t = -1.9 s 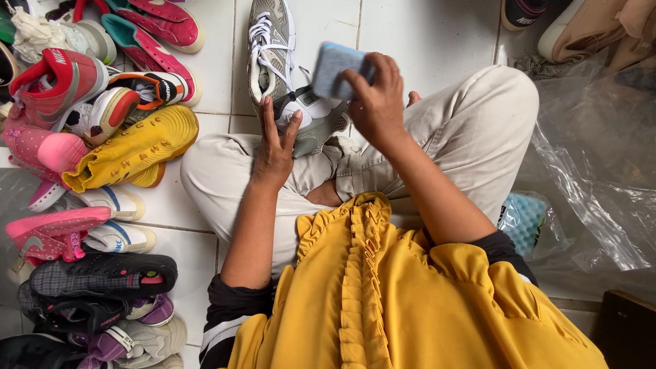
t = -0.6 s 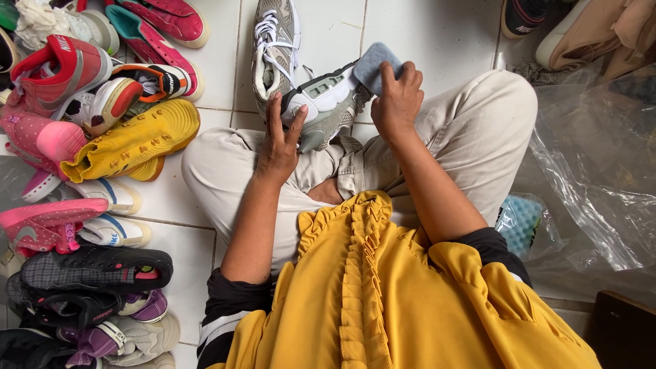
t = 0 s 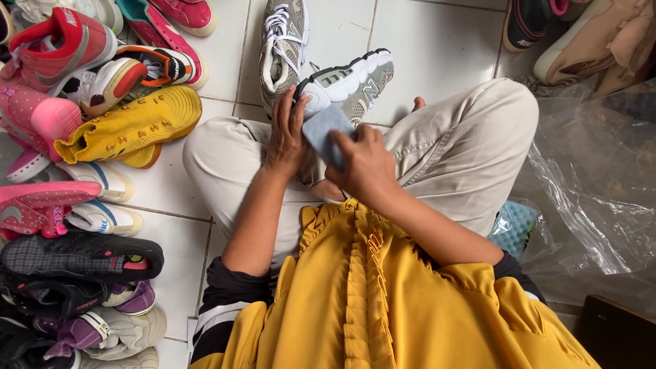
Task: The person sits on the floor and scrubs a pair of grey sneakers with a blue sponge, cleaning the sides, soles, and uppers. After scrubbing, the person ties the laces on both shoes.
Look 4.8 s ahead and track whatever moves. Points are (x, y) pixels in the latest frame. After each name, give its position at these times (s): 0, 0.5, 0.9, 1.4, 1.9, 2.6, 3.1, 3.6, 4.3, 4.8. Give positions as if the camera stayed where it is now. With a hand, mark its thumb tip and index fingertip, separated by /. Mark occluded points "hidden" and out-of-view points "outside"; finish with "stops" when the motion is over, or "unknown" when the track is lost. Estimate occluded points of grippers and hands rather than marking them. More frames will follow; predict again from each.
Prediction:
grey and white sneaker: (343, 92) (335, 95) (340, 86) (338, 74) (352, 66) (350, 62) (374, 96) (327, 104) (315, 124) (326, 111)
blue and pink sponge: (329, 134) (360, 99) (371, 89) (373, 101) (378, 114) (384, 66) (379, 44) (372, 69) (329, 108) (371, 87)
left hand: (297, 117)/(305, 93) (310, 116)/(304, 91) (344, 120)/(322, 77) (353, 94)/(306, 53) (353, 100)/(316, 40) (377, 96)/(351, 58) (370, 128)/(364, 85) (305, 118)/(304, 75) (325, 99)/(309, 75) (311, 97)/(307, 88)
right hand: (329, 171)/(333, 135) (348, 126)/(369, 95) (368, 124)/(383, 84) (366, 125)/(386, 94) (370, 129)/(392, 103) (392, 94)/(375, 77) (371, 70)/(381, 35) (378, 88)/(377, 60) (350, 140)/(329, 93) (382, 113)/(379, 72)

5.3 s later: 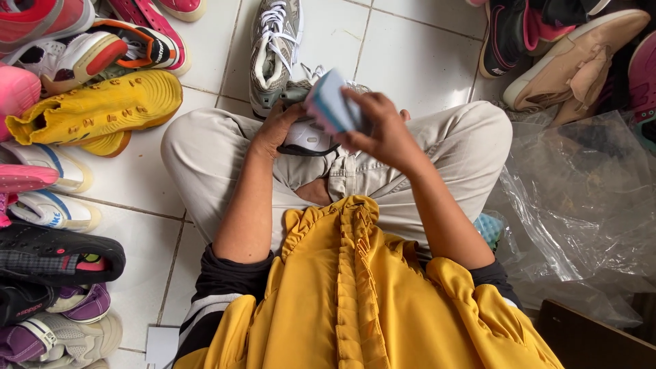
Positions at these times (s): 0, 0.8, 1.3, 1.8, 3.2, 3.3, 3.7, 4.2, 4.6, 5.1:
grey and white sneaker: (310, 123) (323, 116) (320, 119) (319, 116) (318, 112) (317, 110) (315, 113) (320, 106) (313, 105) (313, 104)
blue and pink sponge: (334, 105) (374, 110) (363, 112) (344, 133) (383, 92) (374, 89) (357, 101) (291, 154) (385, 91) (370, 99)
left hand: (321, 100)/(315, 85) (317, 106)/(310, 93) (317, 114)/(310, 98) (321, 119)/(311, 95) (291, 89)/(289, 99) (289, 80)/(284, 88) (319, 103)/(301, 101) (307, 90)/(293, 103) (304, 83)/(289, 93) (304, 74)/(288, 86)
right hand: (344, 138)/(344, 92) (376, 124)/(384, 91) (362, 121)/(376, 98) (341, 159)/(351, 122) (381, 100)/(391, 86) (377, 96)/(384, 86) (358, 112)/(366, 97) (299, 180)/(301, 144) (388, 89)/(400, 84) (366, 113)/(379, 100)

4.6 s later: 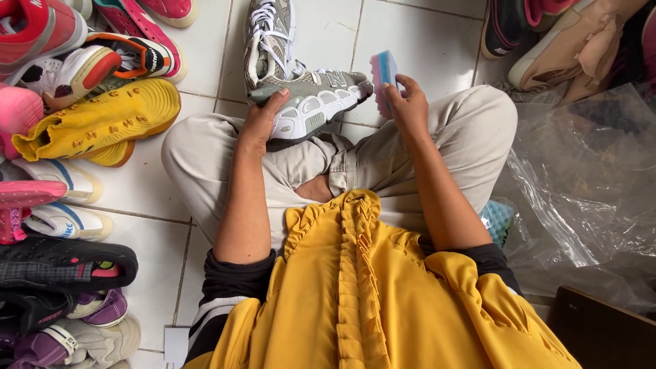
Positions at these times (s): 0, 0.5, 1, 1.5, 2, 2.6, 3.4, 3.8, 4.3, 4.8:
grey and white sneaker: (311, 103) (310, 102) (311, 94) (304, 103) (307, 103) (322, 102) (315, 120) (321, 123) (326, 111) (322, 111)
blue and pink sponge: (384, 82) (369, 91) (315, 130) (358, 75) (367, 92) (302, 151) (351, 108) (343, 132) (348, 127) (341, 123)
left hand: (299, 81)/(286, 91) (298, 72)/(285, 85) (295, 75)/(281, 85) (285, 89)/(284, 84) (302, 83)/(288, 90) (314, 94)/(296, 105) (320, 123)/(301, 105) (332, 149)/(316, 104) (333, 160)/(325, 104) (331, 159)/(323, 108)
right hand: (387, 80)/(399, 74) (365, 107)/(378, 92) (316, 158)/(323, 128) (362, 87)/(370, 70) (364, 104)/(376, 90) (312, 175)/(318, 140) (345, 125)/(360, 106) (347, 158)/(355, 130) (357, 155)/(353, 117) (349, 151)/(343, 111)

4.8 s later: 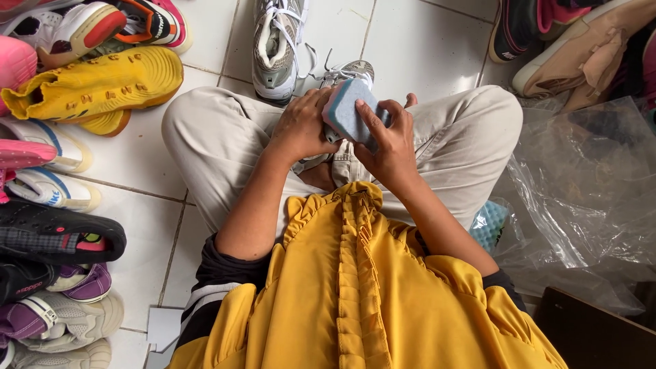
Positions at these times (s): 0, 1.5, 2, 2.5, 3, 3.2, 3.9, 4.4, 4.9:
grey and white sneaker: (333, 97) (348, 121) (355, 127) (364, 106) (353, 128) (349, 126) (358, 119) (351, 123) (352, 126)
blue and pink sponge: (353, 111) (372, 109) (403, 69) (342, 130) (396, 71) (370, 102) (401, 54) (373, 83) (374, 83)
left hand: (338, 148)/(334, 94) (357, 173)/(366, 158) (354, 173)/(370, 161) (360, 182)/(366, 166) (359, 181)/(368, 165) (360, 181)/(366, 165) (361, 173)/(369, 161) (358, 175)/(369, 161) (361, 180)/(368, 164)
right hand: (358, 140)/(357, 98) (397, 122)/(372, 98) (406, 94)/(410, 54) (348, 160)/(344, 125) (397, 97)/(404, 62) (377, 131)/(376, 96) (409, 61)/(412, 45) (374, 111)/(378, 76) (379, 110)/(381, 81)

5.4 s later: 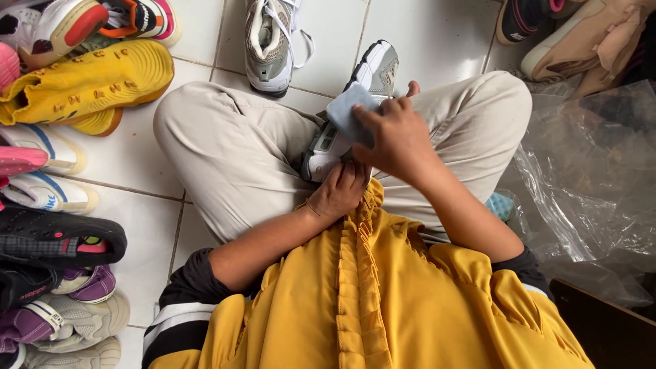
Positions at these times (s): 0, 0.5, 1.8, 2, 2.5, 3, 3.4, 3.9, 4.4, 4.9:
grey and white sneaker: (354, 108) (365, 93) (335, 140) (334, 140) (330, 138) (327, 137) (329, 127) (352, 84) (345, 86) (358, 89)
blue and pink sponge: (354, 115) (358, 129) (484, 72) (482, 68) (426, 110) (413, 78) (399, 108) (389, 44) (368, 61) (411, 36)
left hand: (361, 180)/(367, 162) (363, 167)/(372, 143) (213, 177)/(216, 136) (221, 185)/(223, 143) (268, 215)/(250, 169) (278, 222)/(258, 176) (289, 210)/(273, 167) (340, 134)/(332, 98) (355, 136)/(353, 109) (366, 154)/(371, 127)
right hand: (354, 150)/(356, 111) (378, 149)/(367, 109) (491, 96)/(501, 56) (460, 107)/(497, 65) (405, 145)/(440, 106) (406, 108)/(431, 68) (397, 144)/(404, 99) (395, 53)/(398, 33) (381, 86)/(373, 59) (403, 50)/(414, 30)

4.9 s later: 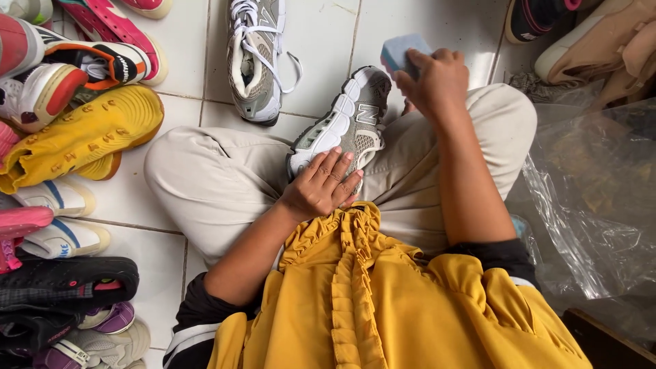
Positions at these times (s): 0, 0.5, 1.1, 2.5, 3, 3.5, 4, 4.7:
grey and white sneaker: (346, 128) (338, 140) (352, 123) (351, 125) (346, 141) (339, 147) (348, 137) (347, 143)
blue and pink sponge: (405, 57) (358, 99) (316, 173) (325, 152) (387, 67) (364, 90) (331, 146) (353, 208)
left hand: (360, 194)/(362, 170) (364, 199)/(368, 178) (358, 201)/(360, 183) (366, 202)/(368, 186) (363, 195)/(370, 185) (365, 200)/(372, 183) (357, 203)/(357, 213) (341, 198)/(307, 155)
right hand: (396, 74)/(409, 50) (359, 126)/(359, 98) (330, 199)/(314, 173) (332, 179)/(324, 153) (390, 72)/(395, 55) (364, 108)/(366, 93) (339, 175)/(332, 148) (369, 233)/(357, 199)

